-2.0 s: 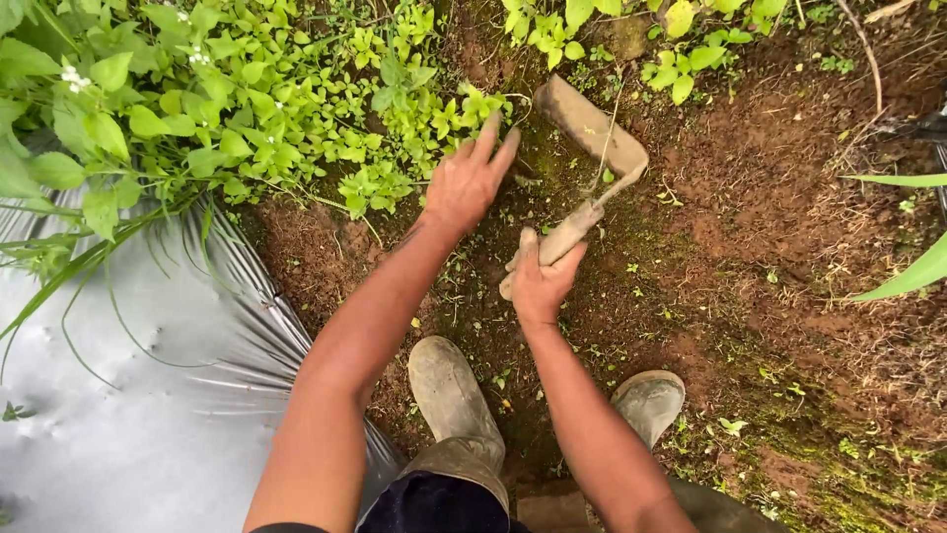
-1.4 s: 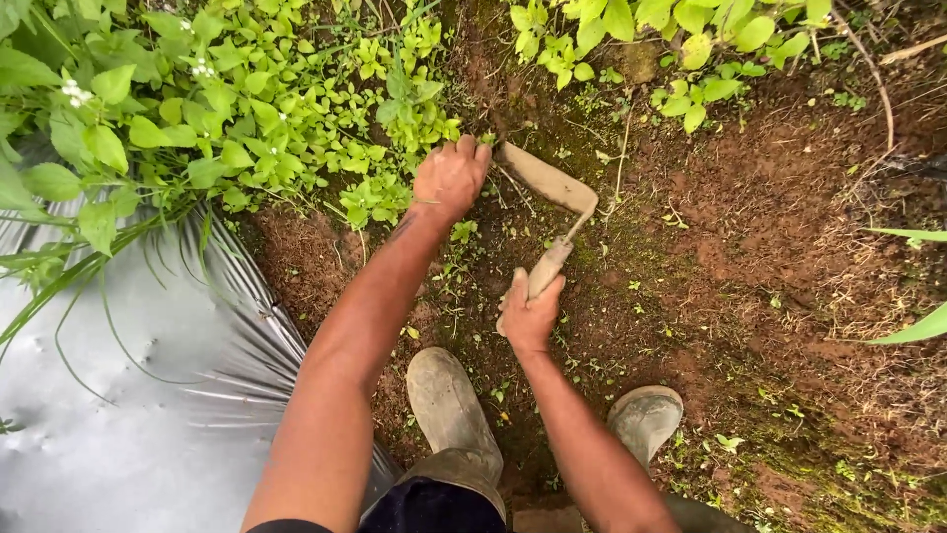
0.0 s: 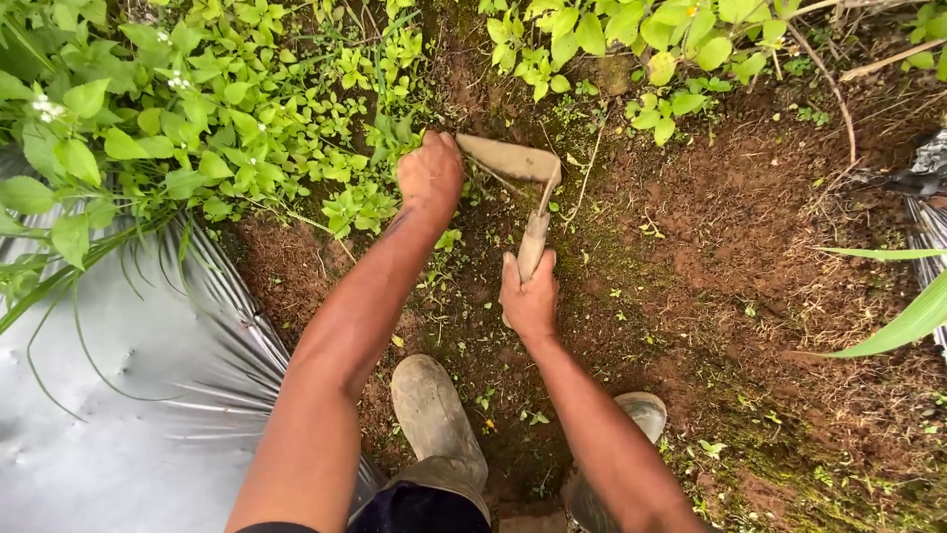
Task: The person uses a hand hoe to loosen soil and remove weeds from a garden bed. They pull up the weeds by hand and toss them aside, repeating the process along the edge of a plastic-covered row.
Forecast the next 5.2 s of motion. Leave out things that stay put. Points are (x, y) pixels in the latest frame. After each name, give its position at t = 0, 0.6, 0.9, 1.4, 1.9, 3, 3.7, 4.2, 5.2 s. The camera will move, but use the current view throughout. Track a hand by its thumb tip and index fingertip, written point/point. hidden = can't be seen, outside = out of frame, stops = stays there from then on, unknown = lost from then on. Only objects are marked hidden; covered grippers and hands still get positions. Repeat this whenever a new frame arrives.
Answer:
hand hoe with wooden handle: (540, 216) (516, 168) (519, 168) (555, 176) (549, 259) (530, 268) (512, 289) (512, 321) (521, 308)
bunch of leafy green weeds: (426, 141) (426, 147) (429, 161) (427, 185) (419, 184) (391, 238) (412, 221) (381, 244) (366, 256)
left hand: (438, 165)/(433, 162) (434, 165)/(427, 172) (436, 171)/(431, 173) (426, 201)/(428, 201) (470, 246)/(480, 182) (406, 274)/(413, 273) (419, 253)/(465, 235) (397, 274)/(405, 274) (413, 297)/(418, 288)
right hand: (508, 260)/(521, 258) (489, 218)/(504, 215) (501, 224)/(513, 216) (524, 230)/(538, 224) (503, 296)/(518, 298) (479, 289)/(493, 283) (468, 322)/(477, 317) (477, 360)/(483, 355) (479, 362)/(484, 362)

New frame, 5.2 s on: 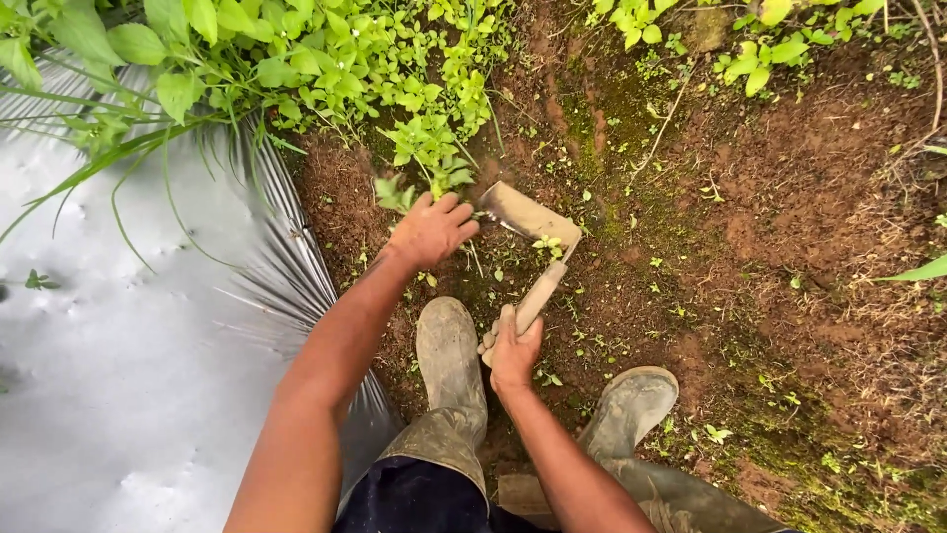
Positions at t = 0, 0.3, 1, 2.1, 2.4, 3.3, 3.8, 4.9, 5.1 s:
hand hoe with wooden handle: (559, 265) (542, 197) (555, 254) (596, 279) (586, 283) (564, 178) (545, 149) (524, 167) (534, 160)
bunch of leafy green weeds: (419, 190) (369, 222) (444, 230) (490, 247) (479, 240) (379, 253) stops
left hand: (454, 240)/(461, 231) (410, 255)/(414, 237) (492, 282)/(503, 237) (524, 286)/(530, 285) (519, 275)/(529, 269) (415, 232)/(412, 237) (414, 233)/(413, 238) stops
right hand: (509, 311)/(514, 312) (496, 251)/(500, 253) (525, 312)/(530, 312) (556, 333)/(563, 331) (547, 336)/(553, 336) (497, 212)/(523, 206) (493, 205)/(506, 198) (474, 217)/(482, 218) (480, 206)/(488, 208)

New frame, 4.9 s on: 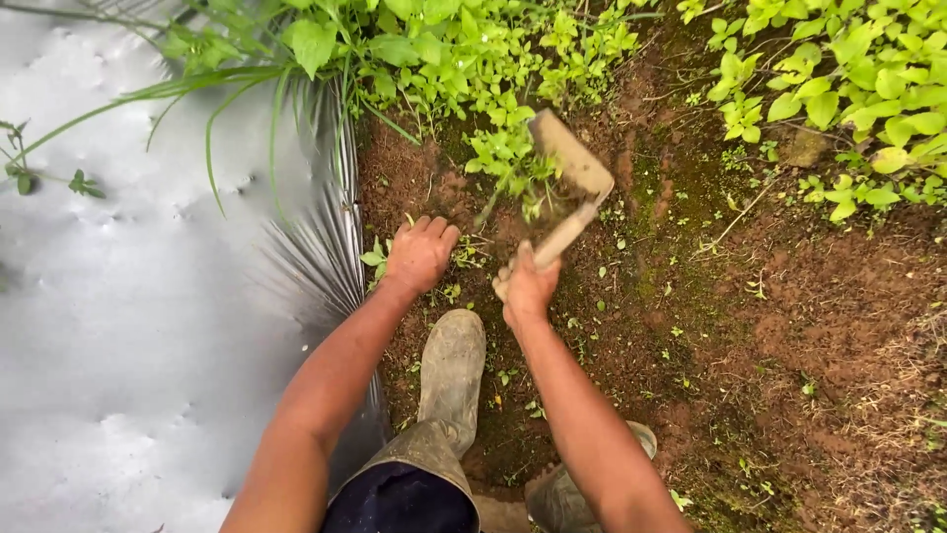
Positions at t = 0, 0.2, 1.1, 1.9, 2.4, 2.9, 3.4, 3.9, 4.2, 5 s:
hand hoe with wooden handle: (589, 210) (599, 206) (597, 189) (566, 266) (627, 248) (581, 237) (616, 191) (580, 185) (579, 171) (555, 144)
bunch of leafy green weeds: (411, 249) (410, 248) (409, 252) (436, 229) (446, 167) (428, 189) (425, 191) (374, 204) (387, 215) (388, 203)
left hand: (448, 238)/(446, 244) (446, 239)/(445, 244) (443, 238)/(443, 247) (481, 250)/(517, 229) (447, 182)/(451, 140) (463, 181)/(466, 184) (463, 176)/(466, 185) (397, 194)/(399, 194) (420, 221)/(413, 203) (400, 222)/(394, 197)
right hand: (527, 242)/(532, 245) (535, 234)/(539, 237) (533, 224)/(541, 224) (508, 303)/(515, 308) (554, 278)/(563, 281) (531, 281)/(540, 283) (553, 230)/(557, 232) (513, 223)/(519, 222) (517, 213)/(525, 213) (495, 193)/(502, 192)

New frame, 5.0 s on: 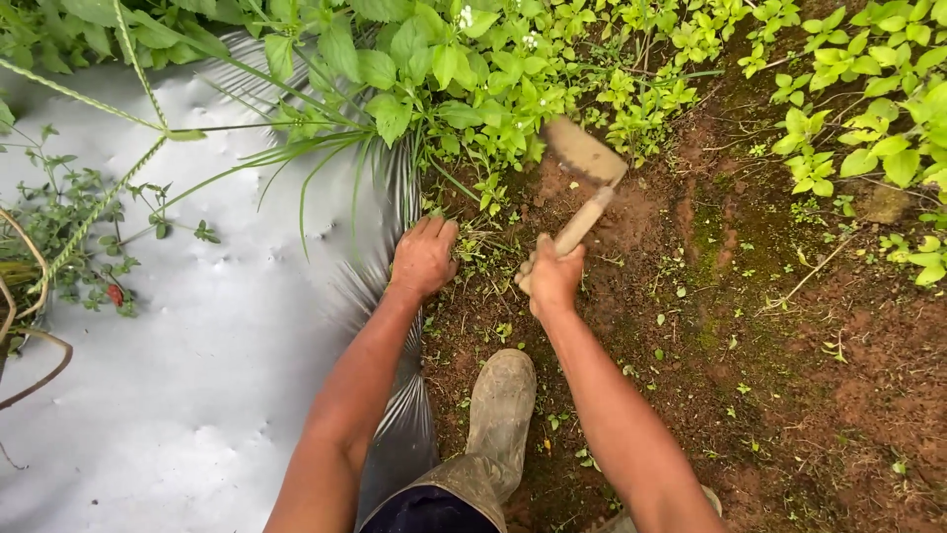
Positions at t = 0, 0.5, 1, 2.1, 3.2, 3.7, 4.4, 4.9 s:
hand hoe with wooden handle: (605, 192) (605, 139) (589, 141) (588, 180) (630, 170) (559, 275) (636, 117) (661, 90)
bunch of leafy green weeds: (444, 244) (447, 242) (449, 247) (450, 246) (467, 255) (478, 279) (451, 269) (459, 255)
left hand: (454, 262)/(450, 239) (451, 260)/(449, 238) (456, 262)/(455, 238) (456, 261)/(455, 238) (465, 257)/(467, 257) (472, 289)/(517, 261) (446, 275)/(453, 272) (465, 249)/(473, 246)
right hand: (545, 238)/(552, 237) (546, 186)/(553, 185) (536, 193)/(545, 193) (535, 230)/(541, 228) (573, 220)/(581, 221) (543, 342)/(558, 331) (609, 202)/(622, 192) (606, 162)/(616, 164)

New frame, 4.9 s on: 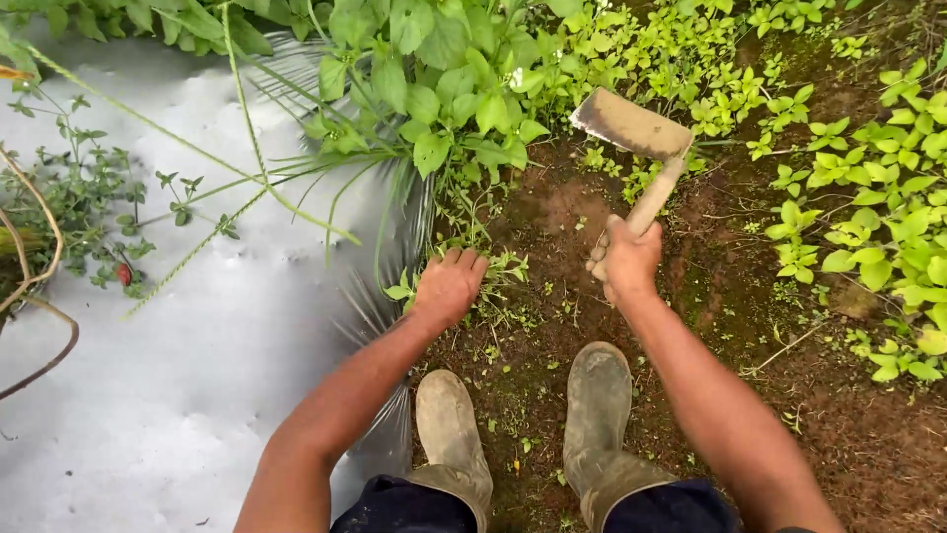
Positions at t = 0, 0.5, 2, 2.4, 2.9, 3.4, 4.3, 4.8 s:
hand hoe with wooden handle: (675, 163) (651, 144) (704, 170) (695, 217) (705, 190) (711, 203) (713, 231) (722, 188)
bunch of leafy green weeds: (462, 277) (453, 268) (502, 264) (510, 273) (505, 279) (500, 289) (510, 310) (501, 285)
left hand: (468, 272)/(476, 270) (463, 260)/(464, 256) (510, 273)/(519, 272) (514, 279)/(526, 278) (506, 285)/(519, 283) (504, 293)/(515, 291) (507, 321)/(532, 311) (482, 293)/(518, 282)
right hand: (615, 218)/(623, 220) (587, 201)/(600, 197) (664, 224)/(667, 224) (655, 275)/(662, 274) (657, 251)/(663, 248) (662, 264)/(670, 259) (653, 285)/(663, 278) (642, 225)/(659, 223)

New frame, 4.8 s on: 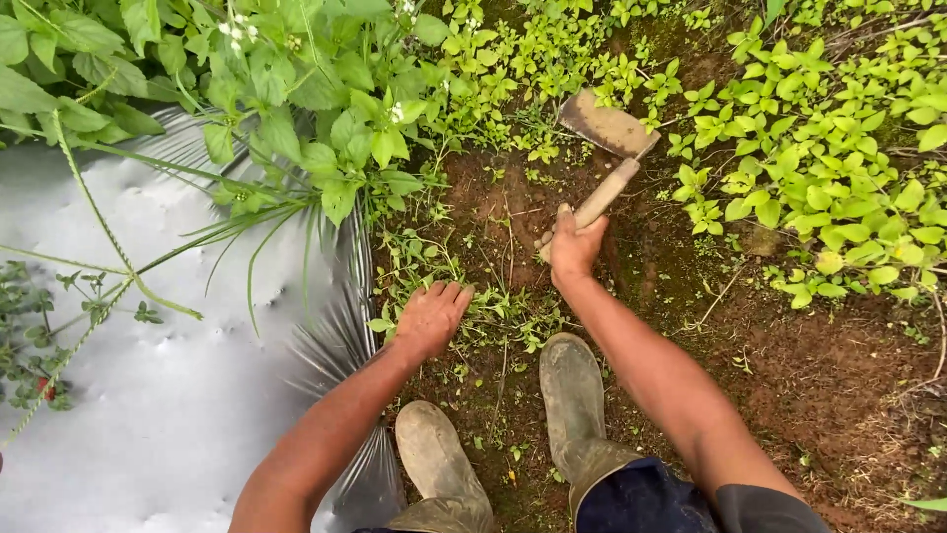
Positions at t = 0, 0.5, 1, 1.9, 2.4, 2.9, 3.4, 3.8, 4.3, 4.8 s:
hand hoe with wooden handle: (629, 166) (597, 122) (575, 151) (613, 155) (581, 165) (586, 190) (601, 155) (606, 148) (600, 151) (609, 153)
bunch of leafy green weeds: (451, 303) (446, 302) (434, 308) (437, 308) (433, 311) (433, 310) (435, 311) (431, 314) stops
left hand: (435, 316)/(467, 297) (433, 312)/(458, 296) (422, 318)/(451, 299) (418, 315)/(441, 294) (422, 320)/(444, 300) (421, 318)/(441, 299) (427, 317)/(446, 299) (425, 322)/(444, 301) (426, 322)/(445, 302) (423, 330)/(444, 311)
right hand: (569, 216)/(584, 210) (556, 170)/(561, 175) (554, 212)/(559, 208) (600, 215)/(607, 214) (556, 225)/(562, 224) (571, 252)/(579, 249) (579, 213)/(584, 213) (579, 208)/(582, 208) (566, 209)/(573, 208) (594, 216)/(600, 213)

